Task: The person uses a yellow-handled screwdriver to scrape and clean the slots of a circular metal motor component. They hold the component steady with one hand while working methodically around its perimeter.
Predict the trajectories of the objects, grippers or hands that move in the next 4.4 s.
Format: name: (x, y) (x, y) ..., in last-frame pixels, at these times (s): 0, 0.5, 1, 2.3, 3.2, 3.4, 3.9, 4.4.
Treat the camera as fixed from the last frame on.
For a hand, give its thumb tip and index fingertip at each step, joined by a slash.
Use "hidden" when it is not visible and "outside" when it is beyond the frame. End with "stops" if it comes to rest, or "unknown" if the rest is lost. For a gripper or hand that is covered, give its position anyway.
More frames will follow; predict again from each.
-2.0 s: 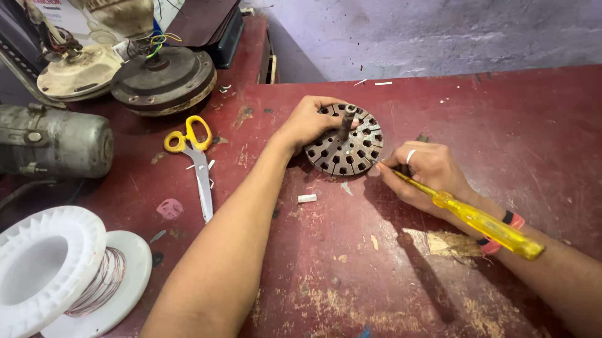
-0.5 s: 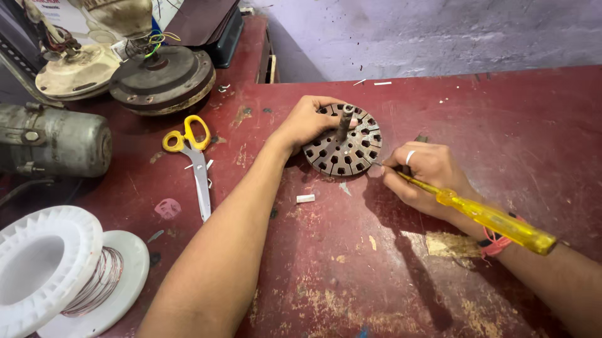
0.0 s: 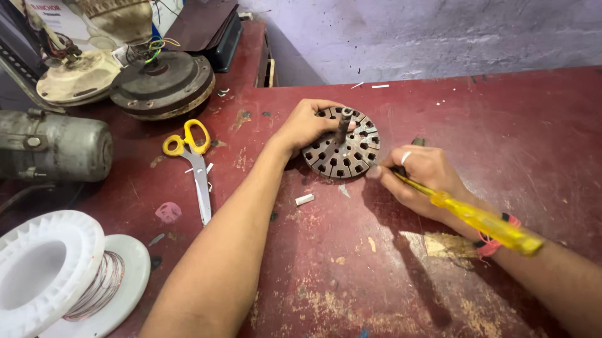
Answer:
yellow-handled screwdriver: (453, 207) (449, 204) (451, 207) (441, 203) (439, 197) (442, 211) (441, 208) (447, 190)
right hand: (378, 172)/(389, 173) (376, 169)/(388, 171) (377, 169)/(383, 174) (377, 165)/(382, 163) (382, 160)/(388, 161) (376, 163)/(383, 171) (380, 162)/(383, 171) (382, 157)/(385, 159)

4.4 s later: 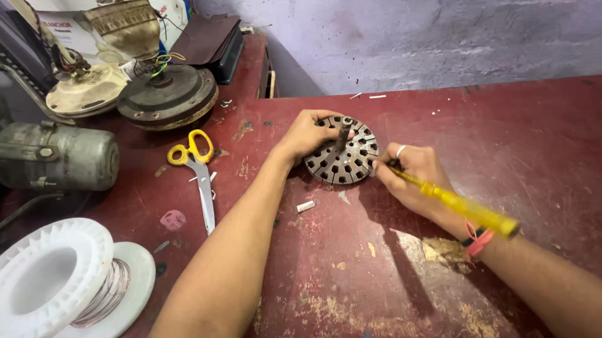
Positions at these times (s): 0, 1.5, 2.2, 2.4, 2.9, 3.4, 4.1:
yellow-handled screwdriver: (442, 195) (451, 187) (451, 184) (454, 189) (456, 188) (453, 186) (449, 179)

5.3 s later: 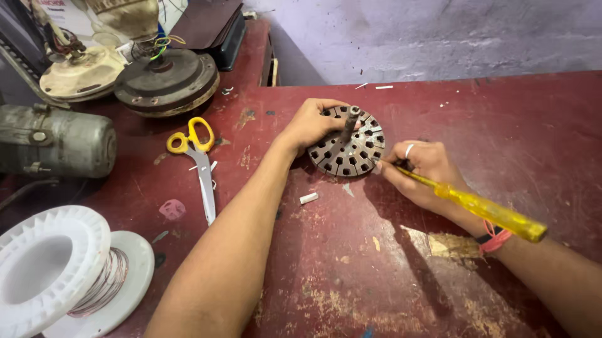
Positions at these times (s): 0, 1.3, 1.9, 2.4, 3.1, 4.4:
yellow-handled screwdriver: (456, 197) (449, 197) (446, 195) (454, 200) (451, 196) (513, 162)
right hand: (380, 163)/(386, 162) (378, 163)/(382, 163) (380, 162)/(383, 163) (377, 166)/(385, 166) (379, 161)/(383, 162) (434, 118)/(436, 120)

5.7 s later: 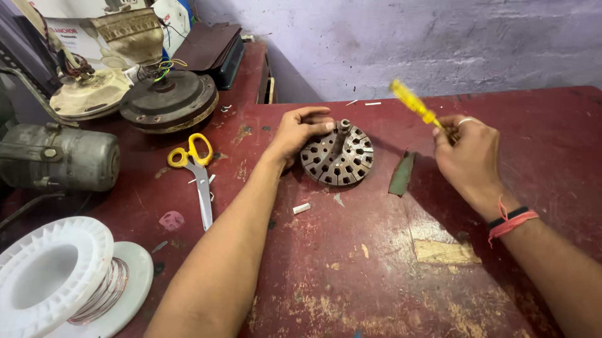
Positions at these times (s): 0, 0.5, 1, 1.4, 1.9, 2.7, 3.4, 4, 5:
yellow-handled screwdriver: (430, 118) (425, 117) (449, 151) (431, 192) (422, 189) (426, 190) (429, 197) (417, 218) (410, 218)
left hand: (330, 127)/(329, 112) (333, 128)/(335, 116) (329, 135)/(339, 118) (347, 138)/(339, 127) (342, 130)/(338, 123) (345, 134)/(341, 121) (340, 133)/(344, 118) stops
right hand: (438, 128)/(442, 121) (421, 134)/(411, 143) (383, 158)/(386, 158) (374, 177)/(374, 171) (371, 172)/(373, 167) (370, 171)/(372, 161) (370, 175)/(373, 170) (363, 184)/(373, 187) (361, 185)/(370, 184)

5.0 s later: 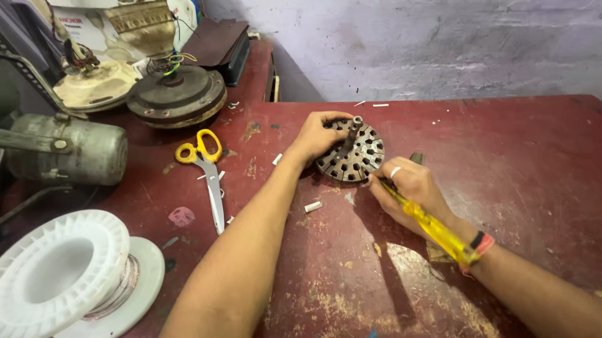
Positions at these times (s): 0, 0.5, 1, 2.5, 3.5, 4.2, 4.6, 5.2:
yellow-handled screwdriver: (420, 216) (431, 215) (431, 216) (427, 202) (428, 202) (429, 204) (429, 203) (425, 193)
left hand: (348, 133)/(354, 120) (349, 134)/(354, 120) (349, 133)/(356, 120) (348, 133)/(354, 120) (348, 134)/(355, 121) (350, 133)/(355, 121) (345, 133)/(348, 119) (343, 149)/(343, 117)
right hand: (372, 184)/(381, 183) (375, 180)/(380, 180) (377, 180)/(381, 182) (377, 173)/(380, 171) (377, 175)/(380, 172) (375, 176)/(377, 173) (375, 174)/(379, 173) (381, 167)/(383, 166)

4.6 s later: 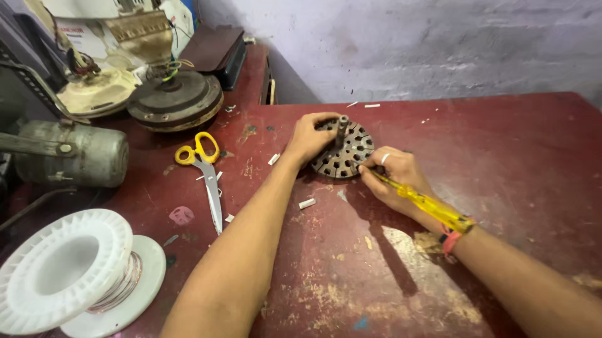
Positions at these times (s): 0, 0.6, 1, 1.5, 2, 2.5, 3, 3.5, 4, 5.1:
yellow-handled screwdriver: (414, 196) (411, 187) (421, 180) (427, 178) (421, 184) (419, 192) (409, 184) (417, 195) (415, 190) (419, 189)
left hand: (336, 132)/(338, 118) (333, 147)/(333, 116) (357, 162)/(333, 115) (344, 150)/(335, 134) (353, 174)/(339, 130) stops
right hand: (363, 170)/(367, 169) (369, 164)/(371, 162) (370, 162)/(372, 162) (375, 165)/(376, 167) (373, 165)/(374, 166) (369, 166)/(371, 167) (367, 162)/(369, 161) (372, 168)/(373, 169) stops

